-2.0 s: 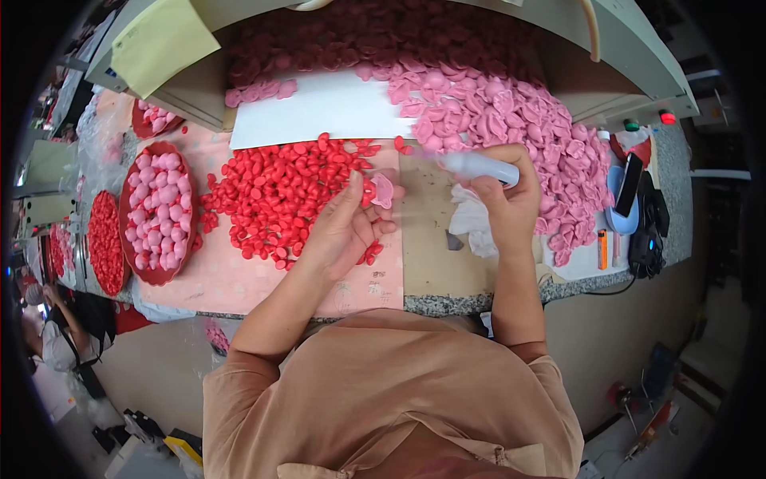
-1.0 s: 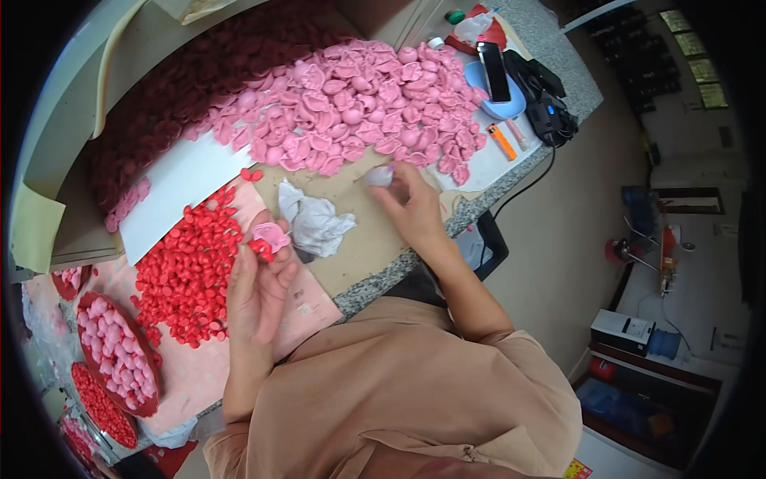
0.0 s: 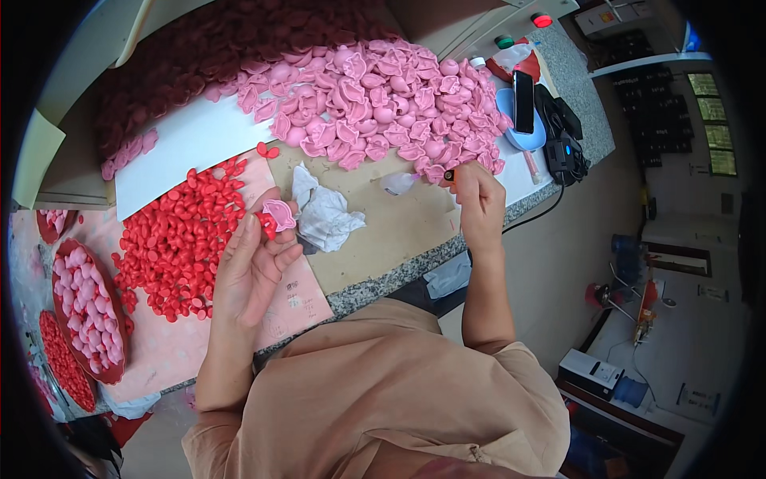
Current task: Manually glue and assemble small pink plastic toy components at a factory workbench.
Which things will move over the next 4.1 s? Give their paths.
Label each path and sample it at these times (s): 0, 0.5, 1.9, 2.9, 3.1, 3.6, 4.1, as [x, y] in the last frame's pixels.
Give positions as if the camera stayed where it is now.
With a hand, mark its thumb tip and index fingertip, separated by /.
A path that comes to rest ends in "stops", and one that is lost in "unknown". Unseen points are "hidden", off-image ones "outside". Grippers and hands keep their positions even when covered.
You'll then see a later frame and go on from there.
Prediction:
white glue bottle with purple nozzle: [399, 183] [399, 183] [399, 183] [359, 225] [371, 244] [399, 268] [362, 190]
orange lighter: [449, 177] [435, 176] [522, 175] [513, 182] stops
left hand: [247, 217]/[273, 192] [243, 218]/[270, 195] [235, 213]/[272, 196] [234, 207]/[274, 192] [237, 208]/[276, 193] [243, 209]/[280, 195] [248, 211]/[280, 195]
right hand: [463, 167]/[449, 177] [449, 164]/[453, 149] [517, 172]/[523, 176] [378, 211]/[356, 220] [395, 227]/[365, 241] [445, 259]/[374, 252] [359, 196]/[362, 177]

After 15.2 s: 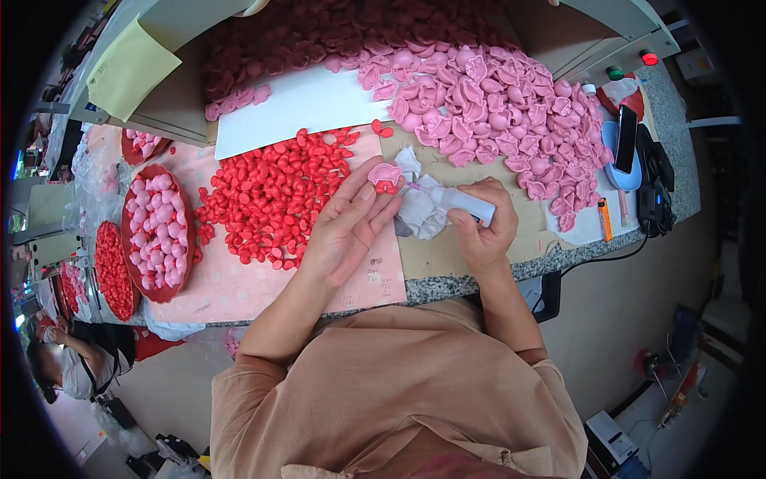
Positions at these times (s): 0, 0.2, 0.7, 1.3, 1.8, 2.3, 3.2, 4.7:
white glue bottle with purple nozzle: [464, 205] [465, 201] [459, 202] [501, 186] [493, 193] [489, 197] [498, 227] [463, 239]
pink toy shell with red feet: [384, 178] [393, 185] [392, 186] [392, 188] [370, 176] [371, 176] [413, 215] [415, 227]
pink toy half shell: hidden hidden hidden hidden hidden [481, 178] [460, 204] [425, 226]
right hand: [441, 211]/[466, 191] [447, 210]/[466, 190] [443, 211]/[460, 189] [492, 190]/[500, 179] [479, 184]/[485, 166] [475, 194]/[488, 170] [465, 219]/[469, 190] [424, 246]/[428, 210]

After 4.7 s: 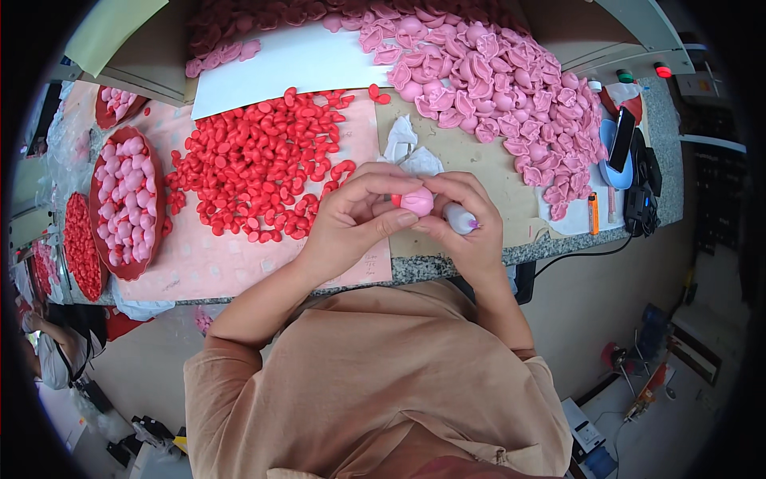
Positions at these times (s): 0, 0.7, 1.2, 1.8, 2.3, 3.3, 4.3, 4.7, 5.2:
white glue bottle with purple nozzle: [460, 218] [456, 217] [455, 219] [449, 215] [450, 212] [450, 207] [454, 194] [451, 197] [427, 184]
pink toy shell with red feet: [409, 201] [414, 192] [420, 196] [419, 198] [416, 195] [401, 187] [407, 182] [401, 188] [379, 168]
pink toy half shell: [420, 201] [424, 198] [425, 202] [421, 201] [419, 199] [407, 192] [416, 180] [404, 186] [380, 167]
left hand: [406, 216]/[415, 184] [406, 212]/[397, 156] [407, 215]/[400, 155] [405, 216]/[398, 153] [402, 214]/[397, 159] [398, 206]/[399, 171] [399, 204]/[402, 165] [380, 200]/[387, 171] [363, 184]/[370, 159]
right hand: [417, 223]/[425, 184] [423, 214]/[417, 176] [431, 212]/[420, 174] [430, 211]/[424, 179] [427, 210]/[419, 178] [418, 199]/[412, 175] [409, 201]/[420, 166] [417, 200]/[417, 171] [404, 180]/[396, 154]

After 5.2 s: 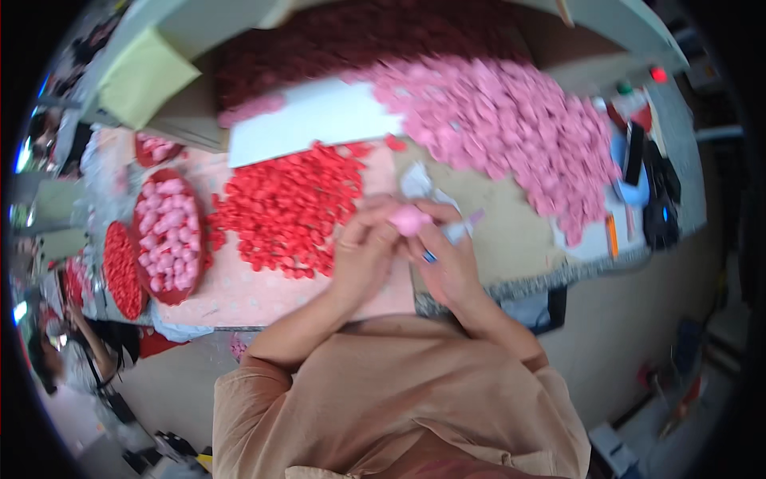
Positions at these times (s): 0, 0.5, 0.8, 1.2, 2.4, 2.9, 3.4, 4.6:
white glue bottle with purple nozzle: [450, 234] [459, 227] [465, 224] [461, 212] [462, 229] [462, 230] [478, 216] [476, 210]
pink toy shell with red feet: [408, 220] [443, 190] [454, 188] [423, 195] [430, 207] stops
pink toy half shell: [409, 219] [445, 189] [455, 187] [424, 193] [425, 204] [424, 204] [424, 198] [431, 202]
left hand: [394, 234]/[401, 212] [423, 198]/[434, 182] [433, 193]/[445, 179] [403, 200]/[413, 180] [412, 210]/[425, 188] [407, 212]/[423, 187] [399, 195]/[419, 182] [423, 210]/[429, 186]
right hand: [430, 230]/[423, 208] [463, 193]/[446, 181] [469, 190]/[451, 183] [447, 197]/[438, 177] [425, 223]/[438, 195] [424, 222]/[437, 196] [442, 207]/[435, 189] [444, 210]/[436, 195]

